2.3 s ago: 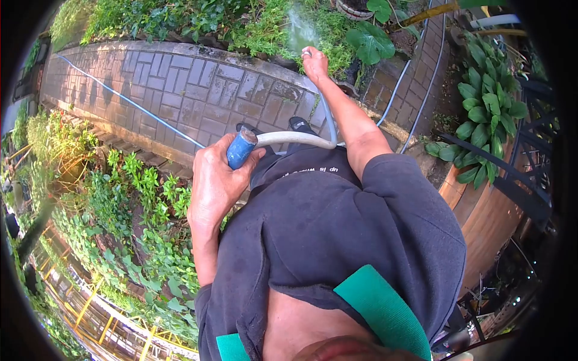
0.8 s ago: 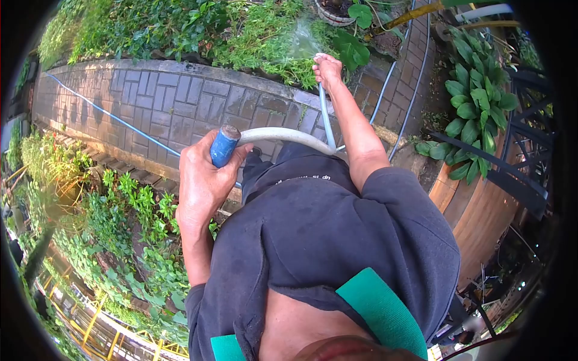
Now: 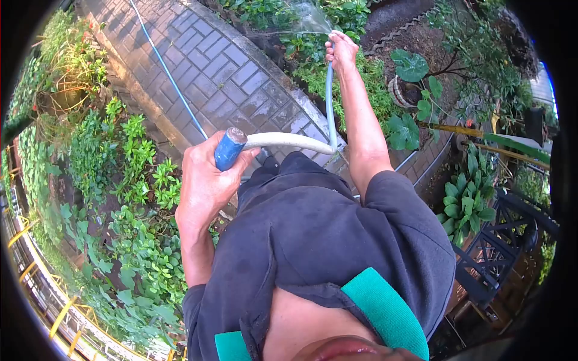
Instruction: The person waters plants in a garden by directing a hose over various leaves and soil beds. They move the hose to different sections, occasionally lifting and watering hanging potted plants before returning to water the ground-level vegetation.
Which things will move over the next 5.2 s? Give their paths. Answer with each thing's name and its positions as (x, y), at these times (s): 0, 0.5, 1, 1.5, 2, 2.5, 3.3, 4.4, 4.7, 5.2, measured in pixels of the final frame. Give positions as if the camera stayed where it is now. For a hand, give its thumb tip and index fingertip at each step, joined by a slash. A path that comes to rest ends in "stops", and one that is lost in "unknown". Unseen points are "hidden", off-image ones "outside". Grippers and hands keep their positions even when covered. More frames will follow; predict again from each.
pale grey-blue garden hose: (331, 150) (312, 110) (338, 55) (356, 35) (352, 53) (330, 44) (338, 32) (323, 105) (284, 157) (280, 161)
blue-handled garden knife: (229, 150) (196, 121) (257, 12) outside outside outside outside (259, 67) (199, 151) (198, 171)
left hand: (251, 154)/(244, 145) (218, 117)/(207, 117) (281, 13)/(269, 9) outside outside outside outside (271, 74)/(260, 72) (211, 156)/(206, 151) (204, 179)/(200, 171)
right hand: (331, 36)/(332, 32) (343, 4)/(347, 2) (323, 10)/(324, 8) (335, 10)/(335, 8) (326, 15)/(326, 14) (299, 6)/(299, 4) outside (320, 36)/(322, 34) (295, 73)/(296, 69) (269, 80)/(268, 77)

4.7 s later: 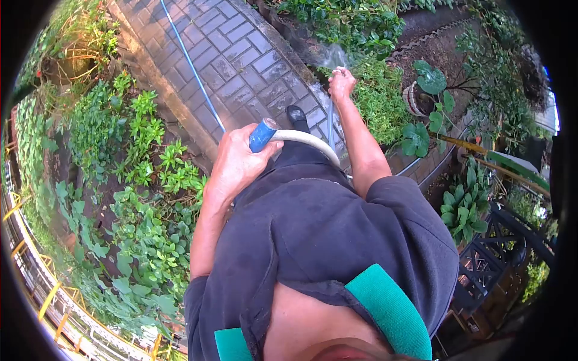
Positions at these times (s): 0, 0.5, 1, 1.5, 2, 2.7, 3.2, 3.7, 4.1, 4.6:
pale grey-blue garden hose: (329, 152) (325, 155) (323, 156) (318, 162) (310, 161) (304, 50) outside outside outside outside
blue-handled garden knife: (262, 135) (254, 157) (251, 164) (242, 170) (234, 165) (239, 25) outside outside outside outside
left hand: (278, 143)/(268, 136) (262, 166)/(255, 156) (259, 175)/(251, 165) (250, 181)/(244, 168) (242, 175)/(236, 164) (249, 26)/(241, 30) outside outside outside outside
right hand: (335, 70)/(336, 66) (311, 73)/(310, 69) (300, 71)/(300, 66) (298, 70)/(297, 65) (286, 67)/(286, 63) (275, 8)/(275, 7) outside outside outside outside

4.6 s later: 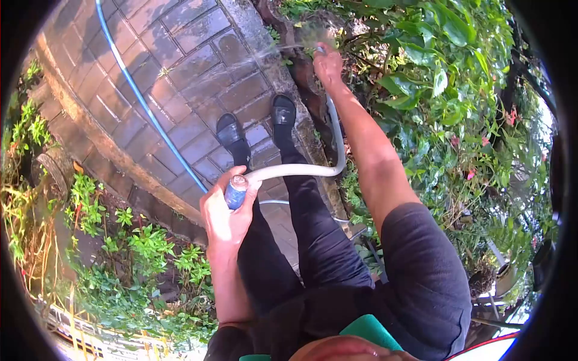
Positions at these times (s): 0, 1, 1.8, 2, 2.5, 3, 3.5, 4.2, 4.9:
pale grey-blue garden hose: (336, 171) (332, 124) (327, 99) (330, 112) (315, 90) (302, 94) (303, 93) (297, 100) (314, 97)
blue-handled garden knife: (236, 193) (282, 124) (286, 124) (289, 125) (277, 119) (276, 122) (279, 119) (275, 122) (282, 126)
left hand: (255, 185)/(242, 171) (289, 123)/(283, 108) (288, 123)/(284, 111) (291, 124)/(286, 112) (284, 115)/(275, 107) (279, 126)/(270, 109) (279, 122)/(273, 107) (278, 120)/(273, 113) (286, 126)/(281, 116)
right hand: (316, 53)/(318, 47) (319, 48)/(323, 47) (323, 3)/(328, 2) (309, 29)/(316, 27) (300, 20)/(311, 12) (266, 38)/(266, 33) (273, 33)/(274, 34) (282, 66)/(282, 55) (300, 31)/(309, 20)

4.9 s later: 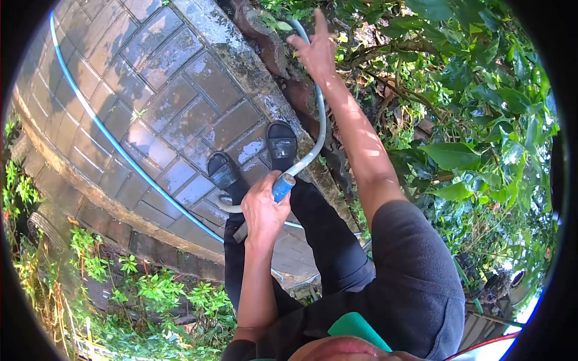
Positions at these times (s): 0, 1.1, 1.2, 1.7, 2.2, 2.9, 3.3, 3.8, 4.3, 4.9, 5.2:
pale grey-blue garden hose: (320, 143) (314, 327) (324, 350) (386, 353) outside outside outside outside (430, 359) (428, 360) outside
blue-handled garden knife: (282, 188) outside outside outside hidden hidden outside outside outside outside outside
left hand: (286, 187)/(279, 174) outside outside outside outside outside outside outside stops
right hand: (291, 45)/(301, 29) (388, 163)/(381, 166) (418, 189)/(413, 174) (464, 249)/(460, 251) (506, 257)/(508, 249) (525, 271)/(530, 262) (521, 275)/(526, 266) (511, 280)/(517, 271) (518, 268)/(523, 256) (514, 271)/(519, 260) (513, 269)/(519, 260)

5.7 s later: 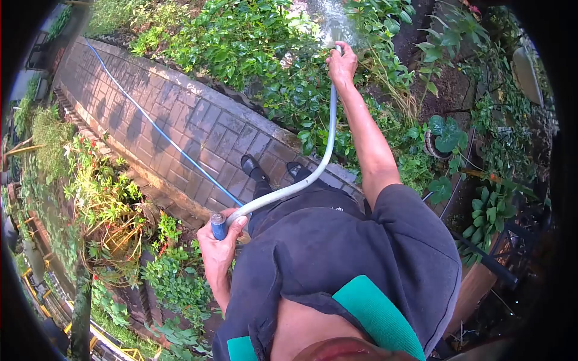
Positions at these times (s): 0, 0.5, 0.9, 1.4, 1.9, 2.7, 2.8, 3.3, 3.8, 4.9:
pale grey-blue garden hose: (316, 174) (259, 158) (238, 165) (224, 161) (223, 157) (223, 157) (225, 157) (293, 147) (409, 124) (439, 158)
blue-handled garden knife: (219, 227) (170, 214) (152, 207) (145, 205) (146, 202) (148, 200) (149, 198) (173, 181) (353, 15) (478, 111)
left hand: (244, 219)/(238, 213) (188, 208)/(187, 205) (166, 203)/(167, 198) (157, 201)/(159, 199) (158, 197)/(160, 194) (161, 196)/(162, 194) (162, 194)/(164, 193) (196, 176)/(195, 173) (390, 40)/(367, 27) (476, 130)/(470, 112)
right hand: (335, 52)/(334, 45) (302, 38)/(304, 31) (276, 41)/(278, 34) (263, 44)/(266, 37) (260, 39)/(263, 33) (263, 39)/(266, 33) (266, 38)/(269, 31) (344, 35)/(345, 28) (440, 77)/(441, 72) (448, 86)/(449, 83)

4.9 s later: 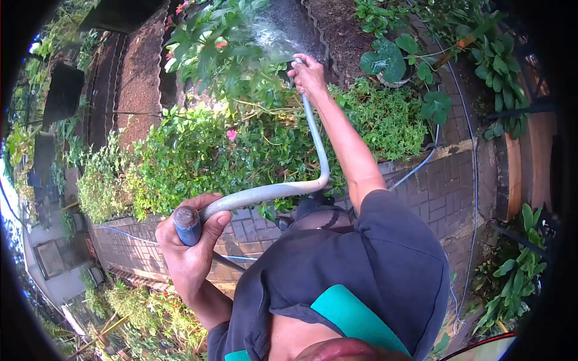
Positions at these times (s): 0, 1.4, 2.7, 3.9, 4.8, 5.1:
pale grey-blue garden hose: (312, 186) (300, 190) (298, 185) (310, 188) (306, 187) (305, 187)
blue-handled garden knife: (188, 227) (214, 223) (209, 211) (222, 219) stops
left hand: (227, 212)/(214, 198) (246, 210)/(234, 202) (243, 200)/(231, 191) (255, 208)/(242, 197) stops
right hand: (295, 64)/(295, 57) (270, 86)/(270, 81) (271, 86)/(271, 78) (266, 90)/(263, 85) (269, 82)/(268, 78) (269, 81)/(267, 78)

